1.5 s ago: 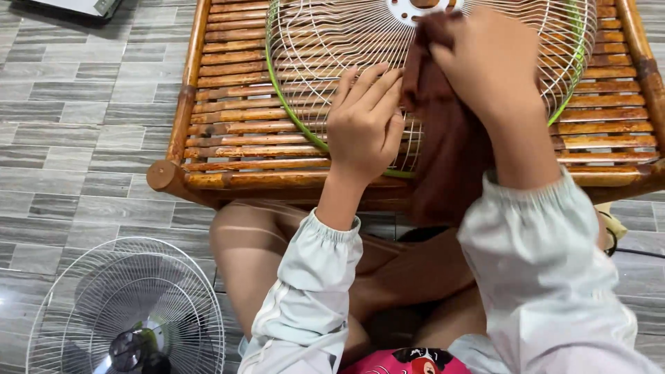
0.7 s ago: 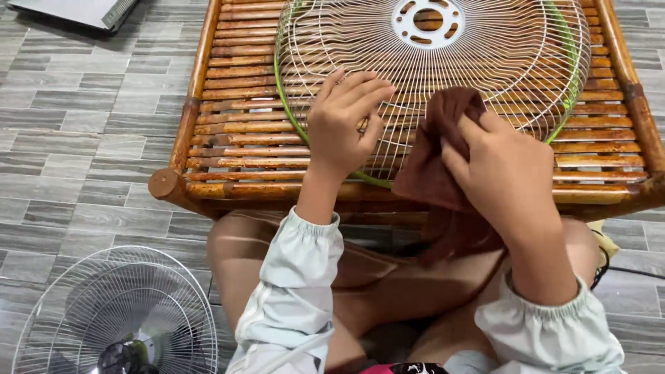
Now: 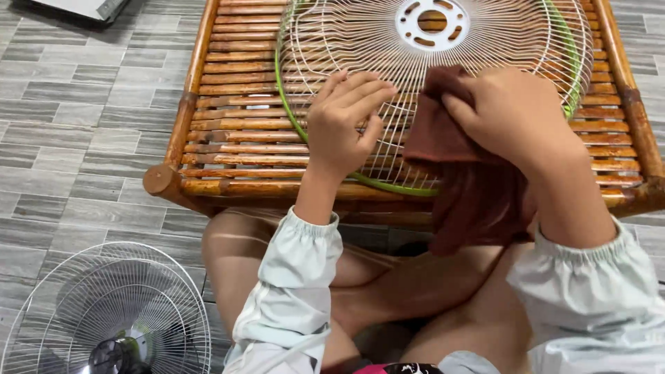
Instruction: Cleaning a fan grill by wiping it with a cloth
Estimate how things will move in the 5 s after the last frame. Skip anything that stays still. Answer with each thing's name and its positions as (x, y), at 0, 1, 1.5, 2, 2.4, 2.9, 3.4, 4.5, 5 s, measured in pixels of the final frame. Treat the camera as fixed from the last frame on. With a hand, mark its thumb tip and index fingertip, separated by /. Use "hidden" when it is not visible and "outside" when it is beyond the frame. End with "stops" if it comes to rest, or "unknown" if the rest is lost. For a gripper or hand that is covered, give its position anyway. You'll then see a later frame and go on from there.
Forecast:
brown cloth: (468, 166) (478, 135) (487, 158) (463, 168) (461, 200) (446, 150) (449, 201) (445, 194) (473, 184)
left hand: (375, 110)/(396, 91) (375, 113)/(395, 97) (375, 109)/(395, 96) (373, 106)/(393, 96) (375, 108)/(396, 95) (378, 114)/(396, 96) (383, 112)/(398, 96) (395, 106)/(408, 95) (384, 96)/(400, 89)
right hand: (449, 97)/(459, 90) (455, 54)/(462, 40) (470, 84)/(471, 68) (464, 122)/(463, 99) (469, 195)/(476, 174) (436, 69)/(438, 55) (454, 198)/(467, 178) (451, 185)/(456, 161) unknown

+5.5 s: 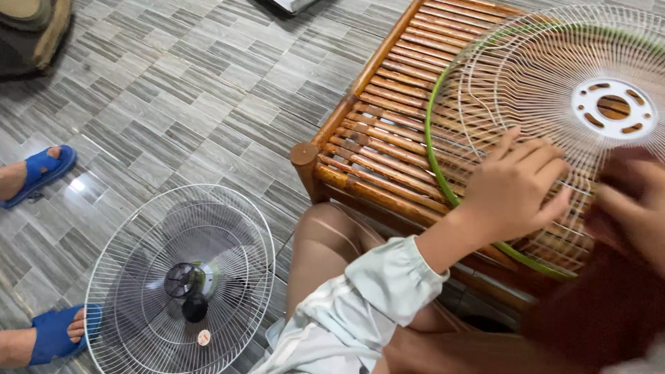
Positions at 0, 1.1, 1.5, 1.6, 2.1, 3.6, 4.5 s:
brown cloth: (608, 280) (555, 227) (621, 283) (605, 266) (605, 269) (531, 223) (520, 248)
white fan grill with green rim: (597, 127) (584, 134) (588, 129) (591, 124) (588, 127) (604, 133) (598, 127)
left hand: (566, 186)/(560, 162) (534, 191)/(534, 169) (539, 184)/(534, 170) (539, 184)/(540, 165) (539, 180)/(539, 167) (548, 165)/(554, 159) (540, 159)/(551, 154)
right hand: (599, 184)/(603, 166) (557, 114)/(579, 102) (581, 195)/(563, 171) (567, 175)/(557, 157) (587, 178)/(568, 155) (576, 126)/(590, 126) (550, 186)/(570, 170)

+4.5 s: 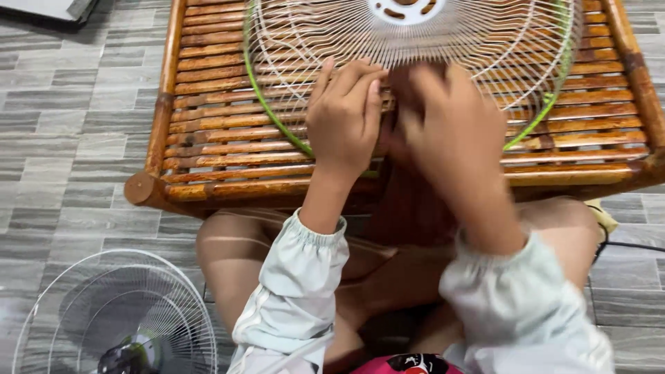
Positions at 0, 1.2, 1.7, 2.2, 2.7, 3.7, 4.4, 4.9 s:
brown cloth: (405, 171) (467, 177) (458, 139) (448, 171) (439, 145) (453, 147) (459, 171) (453, 143)
white fan grill with green rim: (408, 26) (407, 29) (406, 36) (405, 45) (413, 36) stops
left hand: (375, 82)/(386, 71) (370, 93)/(381, 80) (362, 96)/(373, 85) (387, 101)/(402, 83) (381, 96)/(400, 86) (373, 105)/(396, 88) (368, 107)/(395, 93) (394, 101)/(391, 94)
right hand: (404, 101)/(413, 78) (467, 136)/(480, 108) (404, 57)/(419, 26) (460, 144)/(457, 127) (423, 30)/(433, 18) (417, 49)/(445, 39) (443, 97)/(471, 72) (418, 51)/(423, 15)

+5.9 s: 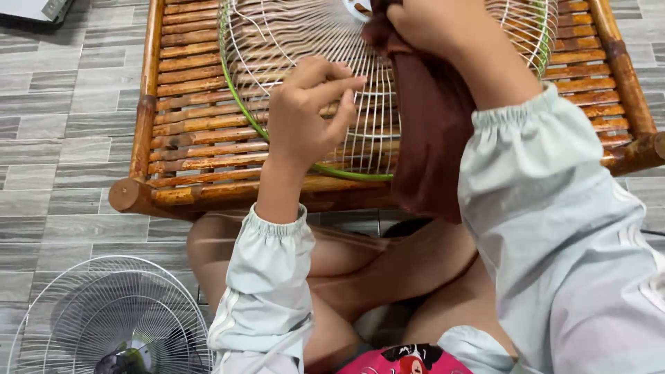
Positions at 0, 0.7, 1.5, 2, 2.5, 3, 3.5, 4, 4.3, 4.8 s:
brown cloth: (426, 119) (455, 173) (437, 178) (446, 172) (446, 160) (451, 171) (455, 176) (444, 167) (440, 155) (402, 132)
white fan grill with green rim: (384, 26) (379, 35) (373, 44) (373, 55) (368, 64) (363, 69) (374, 44) outside outside (356, 50)
left hand: (350, 90)/(362, 81) (350, 70)/(352, 81) (365, 107)/(373, 91) (408, 151)/(407, 139) (398, 128)/(399, 124) (391, 122)/(389, 128) (401, 118)/(404, 116) (393, 76)/(391, 58) (389, 84)/(400, 55) (357, 118)/(361, 101)
right hand: (398, 10)/(393, 6) (458, 171)/(471, 160) (446, 172)/(455, 161) (446, 170)/(466, 152) (430, 161)/(455, 141) (435, 165)/(453, 163) (448, 168)/(459, 165) (453, 161)/(463, 146) (453, 104)/(467, 67) (380, 45)/(376, 18)

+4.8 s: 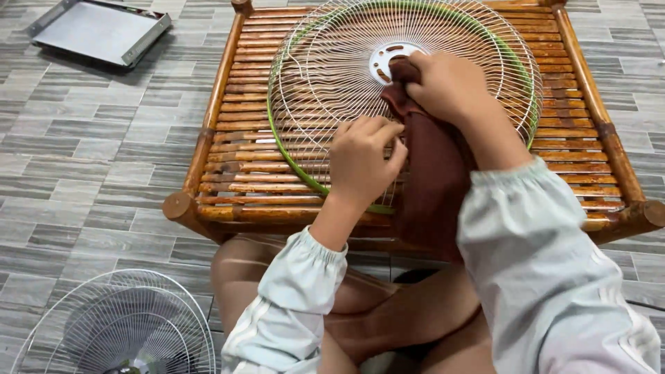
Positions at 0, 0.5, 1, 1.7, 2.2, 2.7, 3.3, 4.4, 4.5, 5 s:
brown cloth: (431, 161) (475, 211) (456, 171) (484, 198) (453, 151) (499, 197) (460, 149) (477, 154) (475, 151) (481, 181)
white fan grill with green rim: (403, 85) (414, 80) (418, 83) (414, 72) (424, 74) (421, 76) stops
left hand: (398, 140)/(403, 126) (405, 131)/(412, 127) (407, 140)/(414, 130) (410, 122)/(408, 121) (409, 123)/(411, 121) (406, 118)/(410, 120) (405, 124)/(409, 121) (413, 129)/(410, 128) (413, 129)/(409, 129) (413, 125)/(412, 115)
right hand: (417, 87)/(414, 66) (489, 203)/(499, 191) (434, 93)/(440, 78) (494, 197)/(498, 178) (428, 74)/(423, 56) (508, 191)/(524, 160) (431, 69)/(427, 55) (463, 75)/(460, 55) (454, 72)/(453, 50) (489, 165)/(499, 133)

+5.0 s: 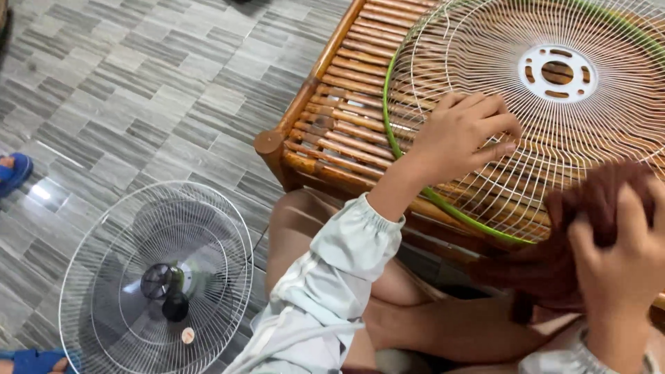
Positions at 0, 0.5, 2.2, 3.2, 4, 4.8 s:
brown cloth: (566, 234) (563, 246) hidden (514, 197) (539, 260) (552, 252)
white fan grill with green rim: (551, 96) (552, 97) (548, 95) (539, 104) (546, 109) (545, 108)
left hand: (519, 147)/(520, 136) (504, 159)/(527, 151) (504, 154)/(511, 137) (492, 171)/(502, 152) (496, 169)/(508, 155) (493, 165)/(508, 152)
right hand: (585, 220)/(615, 190) (607, 212)/(614, 182) unknown

